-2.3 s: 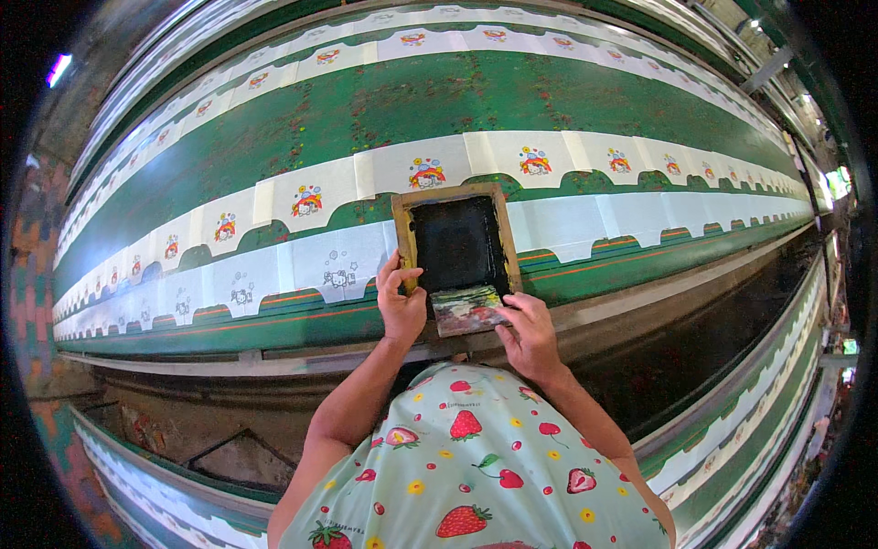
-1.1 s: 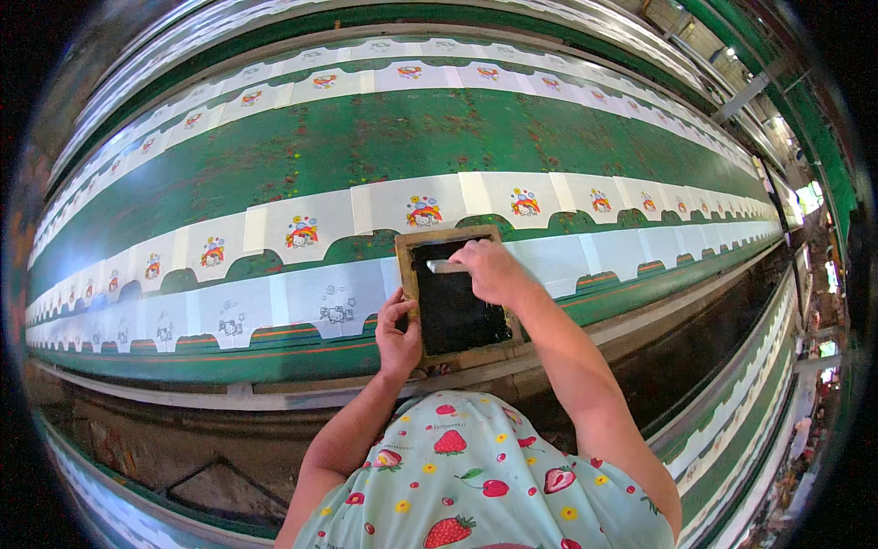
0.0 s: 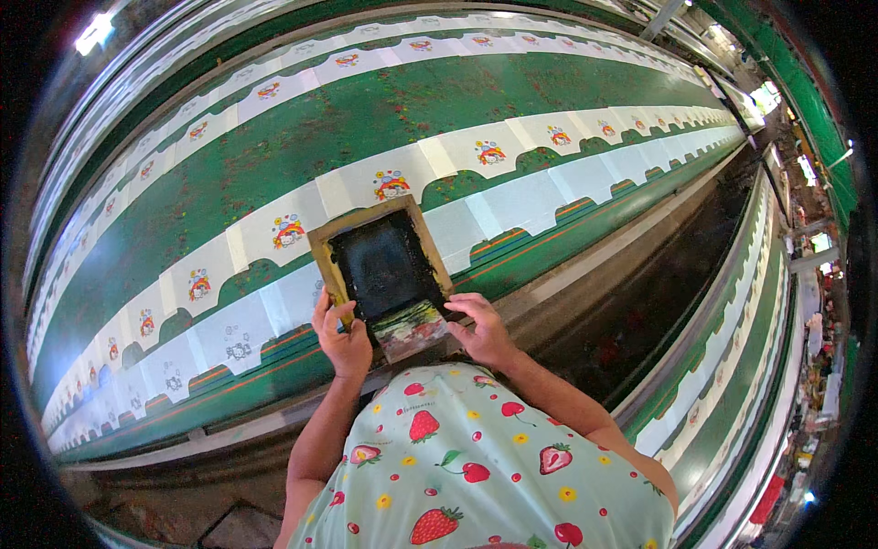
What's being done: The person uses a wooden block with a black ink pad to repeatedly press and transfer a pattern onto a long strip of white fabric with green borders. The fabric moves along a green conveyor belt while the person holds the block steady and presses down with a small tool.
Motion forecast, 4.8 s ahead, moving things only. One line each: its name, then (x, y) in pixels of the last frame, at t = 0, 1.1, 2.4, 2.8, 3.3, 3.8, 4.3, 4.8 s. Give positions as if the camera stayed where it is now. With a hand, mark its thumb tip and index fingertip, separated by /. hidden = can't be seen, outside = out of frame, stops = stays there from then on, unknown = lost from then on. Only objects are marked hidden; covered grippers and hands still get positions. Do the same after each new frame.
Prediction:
wooden printing screen with black ink: (383, 270) (439, 249) (444, 244) (513, 217) (521, 218) stops
small paint-stained squeegee: (410, 331) (459, 295) (475, 300) (538, 264) (553, 256) (526, 212) (528, 215) (550, 258)
left hand: (352, 323)/(350, 305) (413, 297)/(413, 282) (414, 297)/(417, 279) (485, 260)/(489, 245) (495, 256)/(499, 240) (493, 248)/(491, 235) (496, 249)/(499, 236) (499, 254)/(498, 234)
right hand: (448, 327)/(449, 305) (484, 290)/(466, 285) (502, 297)/(499, 275) (563, 260)/(563, 243) (563, 272)/(555, 255) (544, 207)/(529, 208) (544, 218)/(527, 214) (564, 271)/(553, 257)

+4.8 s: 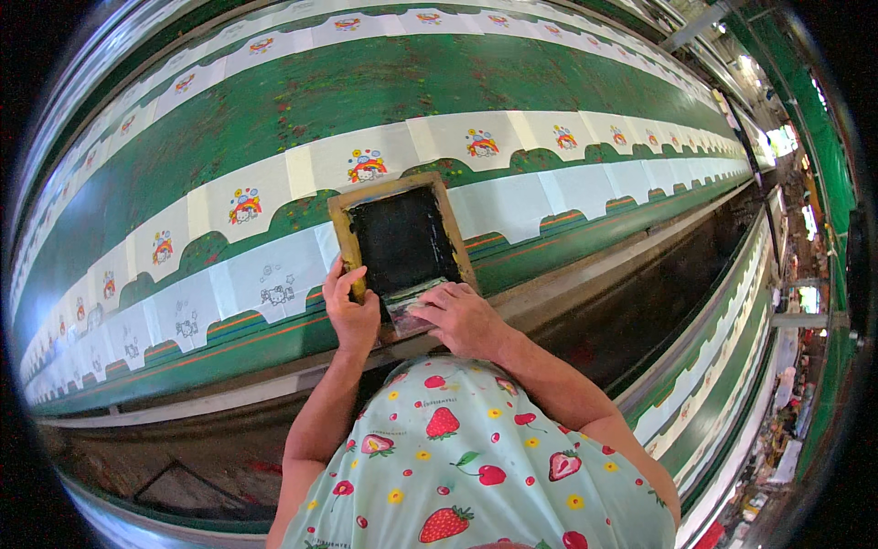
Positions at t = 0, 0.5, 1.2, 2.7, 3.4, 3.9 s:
wooden printing screen with black ink: (402, 248) (462, 224) (501, 217) (487, 213) (485, 211) (508, 211)
small paint-stained squeegee: (416, 310) (483, 288) (530, 266) (507, 260) (502, 262) (526, 268)
left hand: (364, 291)/(361, 270) (420, 275)/(428, 256) (468, 256)/(470, 240) (444, 243)/(447, 232) (445, 233)/(442, 222) (461, 252)/(464, 232)
right hand: (434, 328)/(418, 311) (519, 289)/(521, 268) (541, 288)/(539, 268) (518, 274)/(510, 265) (508, 281)/(507, 269) (556, 262)/(556, 246)

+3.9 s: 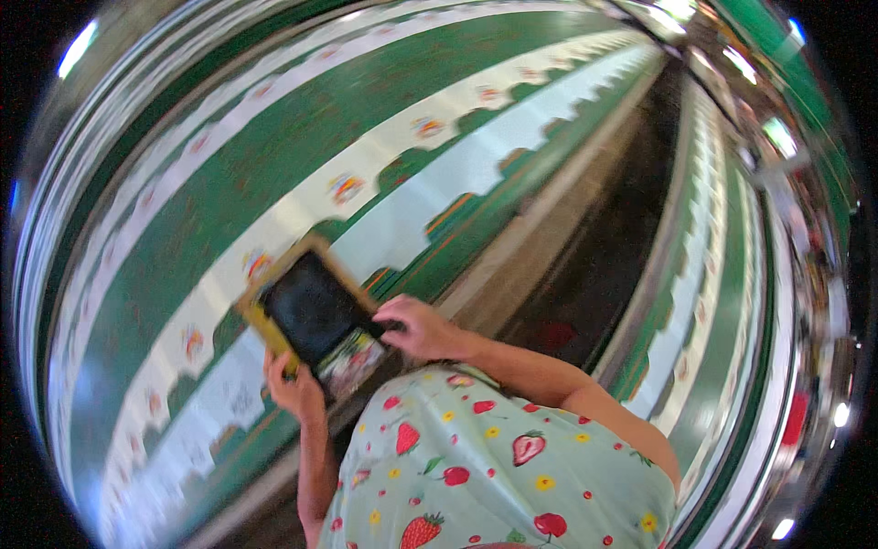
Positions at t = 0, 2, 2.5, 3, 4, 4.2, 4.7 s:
wooden printing screen with black ink: (313, 312) (397, 249) (392, 243) (453, 188) (474, 182) stops
small paint-stained squeegee: (350, 364) (421, 276) (432, 284) (492, 227) (471, 173) (445, 149) (487, 190)
left hand: (299, 367)/(287, 352) (379, 296)/(373, 285) (378, 300)/(368, 282) (440, 239)/(437, 223) (462, 223)/(458, 209) stops
right hand: (385, 337)/(379, 319) (442, 274)/(422, 273) (459, 285)/(444, 268) (517, 214)/(510, 197) (487, 161)/(474, 169) (466, 143)/(449, 145) (507, 186)/(488, 186)

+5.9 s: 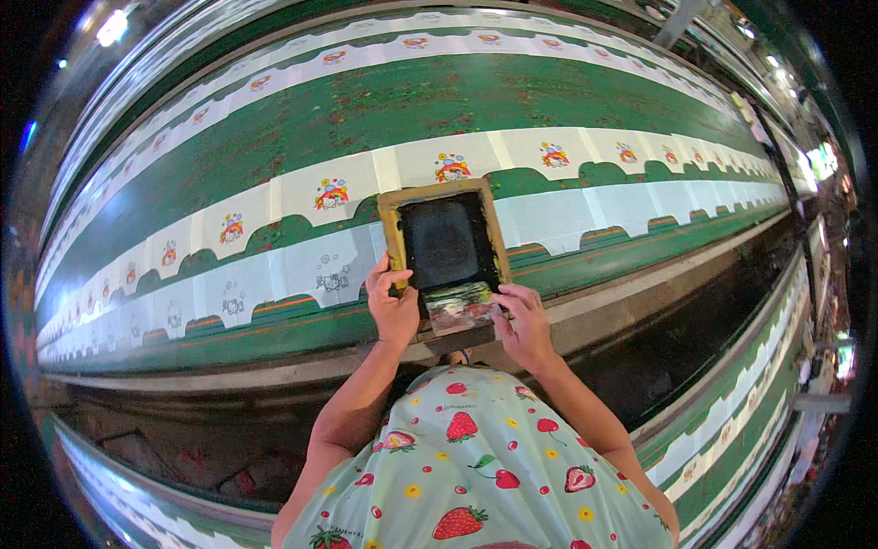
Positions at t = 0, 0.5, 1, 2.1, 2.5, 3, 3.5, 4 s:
wooden printing screen with black ink: (444, 250) (447, 253) (451, 256) (453, 259) (453, 260) (453, 260) (450, 254) (488, 238)
small paint-stained squeegee: (460, 309) (458, 299) (460, 262) (460, 242) (438, 206) (442, 215) (457, 297) (500, 294)
left hand: (406, 289)/(407, 275) (408, 290)/(406, 274) (402, 278)/(396, 261) (405, 278)/(386, 249) (406, 281)/(387, 251) (406, 281)/(390, 251) (411, 282)/(401, 256) (444, 276)/(447, 258)
right hand: (492, 317)/(494, 296) (471, 316)/(454, 298) (481, 263)/(462, 253) (465, 239)/(450, 232) (460, 208)/(440, 198) (464, 223)/(443, 211) (479, 307)/(459, 291) (525, 304)/(510, 290)

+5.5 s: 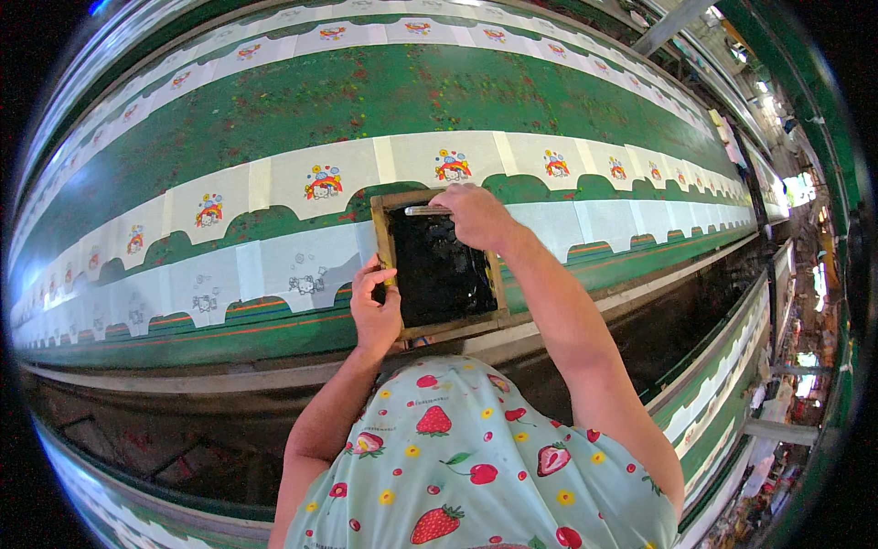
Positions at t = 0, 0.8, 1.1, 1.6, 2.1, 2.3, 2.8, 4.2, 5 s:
wooden printing screen with black ink: (439, 264) (436, 257) (459, 248) (543, 239) (537, 242) (541, 245) (544, 245) (609, 230) (606, 236)
small paint-stained squeegee: (431, 210) (445, 320) (473, 314) (557, 295) (556, 283) (548, 239) (543, 231) (621, 275) (612, 232)
left hand: (391, 289)/(392, 273) (388, 296)/(390, 274) (411, 291)/(419, 275) (503, 278)/(511, 264) (503, 277)/(510, 261) (505, 270)/(508, 256) (507, 270)/(512, 255) (576, 261)/(586, 249) (581, 258)/(585, 246)
right hand: (456, 217)/(437, 208) (464, 344)/(453, 321) (515, 312)/(520, 289) (578, 305)/(582, 284) (574, 289)/(560, 276) (571, 240)/(556, 232) (566, 237)/(549, 226) (636, 283)/(639, 268) (627, 233)/(616, 227)

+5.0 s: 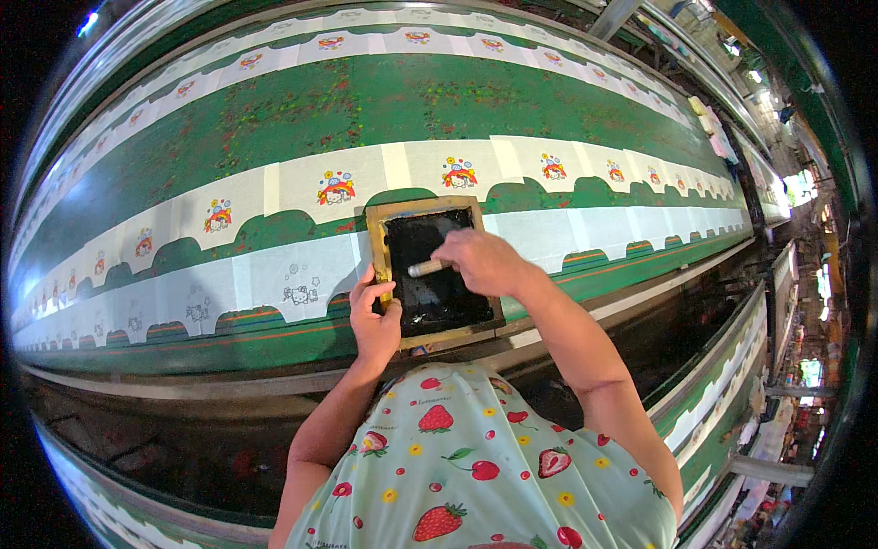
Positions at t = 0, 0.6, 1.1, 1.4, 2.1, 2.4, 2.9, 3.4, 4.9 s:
wooden printing screen with black ink: (435, 272) (434, 274) (431, 267) (457, 257) (535, 250) (527, 252) (534, 255) (531, 252) (597, 241)
small paint-stained squeegee: (432, 266) (431, 269) (439, 329) (471, 322) (552, 302) (547, 292) (531, 210) (548, 293) (617, 282)
left hand: (391, 303)/(391, 287) (388, 302)/(389, 287) (386, 304)/(387, 283) (408, 300)/(413, 284) (491, 283)/(497, 269) (492, 281)/(495, 266) (491, 279)/(491, 262) (494, 280)/(494, 261) (572, 269)/(580, 256)
right hand: (460, 266)/(441, 259) (457, 275)/(434, 264) (455, 352)/(441, 329) (513, 321)/(518, 298) (560, 321)/(559, 299) (566, 298)/(553, 286) (550, 217)/(536, 207) (563, 302)/(552, 291) (623, 293)/(618, 279)

